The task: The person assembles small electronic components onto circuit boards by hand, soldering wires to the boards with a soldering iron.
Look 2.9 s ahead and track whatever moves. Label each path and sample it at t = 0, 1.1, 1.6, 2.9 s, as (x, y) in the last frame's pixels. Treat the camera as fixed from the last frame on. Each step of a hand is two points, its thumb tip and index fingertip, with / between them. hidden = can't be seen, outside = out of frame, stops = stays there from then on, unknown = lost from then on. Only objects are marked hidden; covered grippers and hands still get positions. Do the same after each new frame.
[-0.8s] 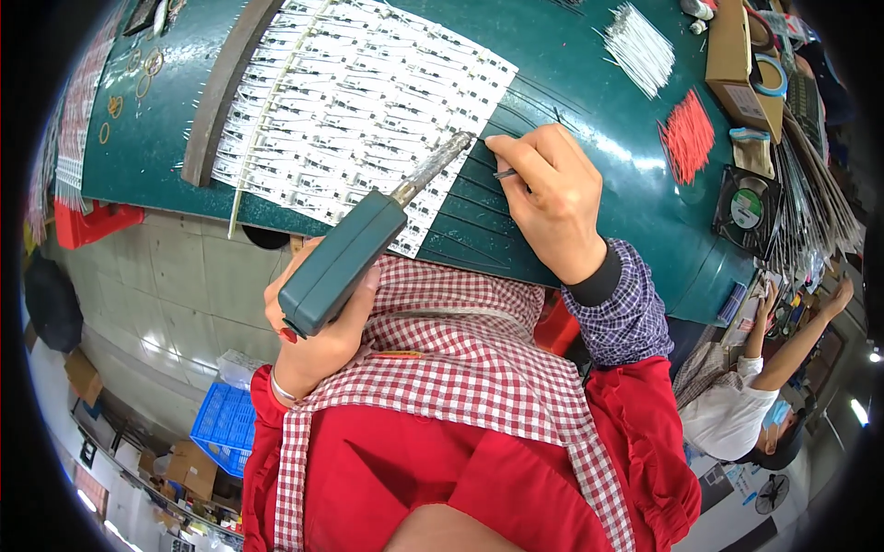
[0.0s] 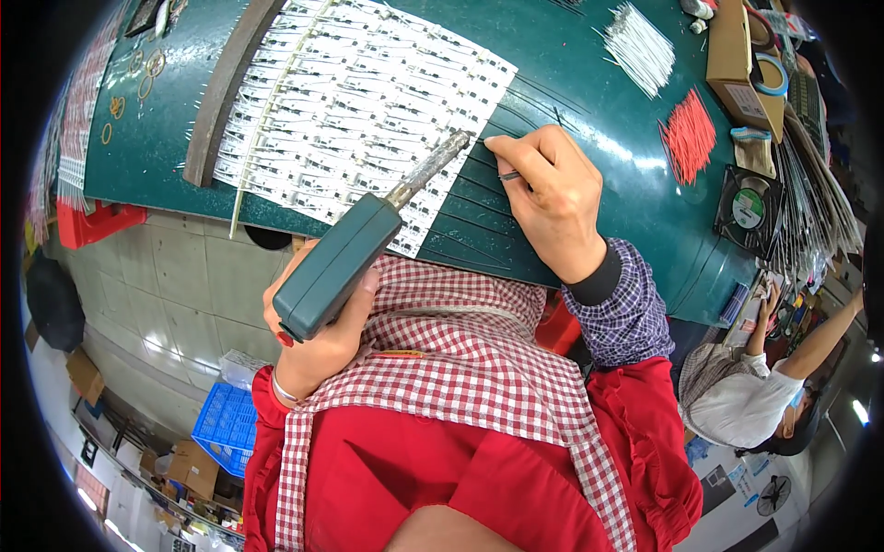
dark green soldering gun: (358, 250) (335, 245) (324, 231) (293, 210)
small bunch of black wires: (510, 175) (537, 172) (574, 136) hidden
left hand: (366, 280)/(355, 255) (360, 282)/(340, 251) (349, 266)/(330, 241) (325, 260)/(297, 221)
right hand: (514, 165)/(497, 143) (526, 145)/(522, 135) (567, 133)/(577, 130) (643, 53)/(649, 51)

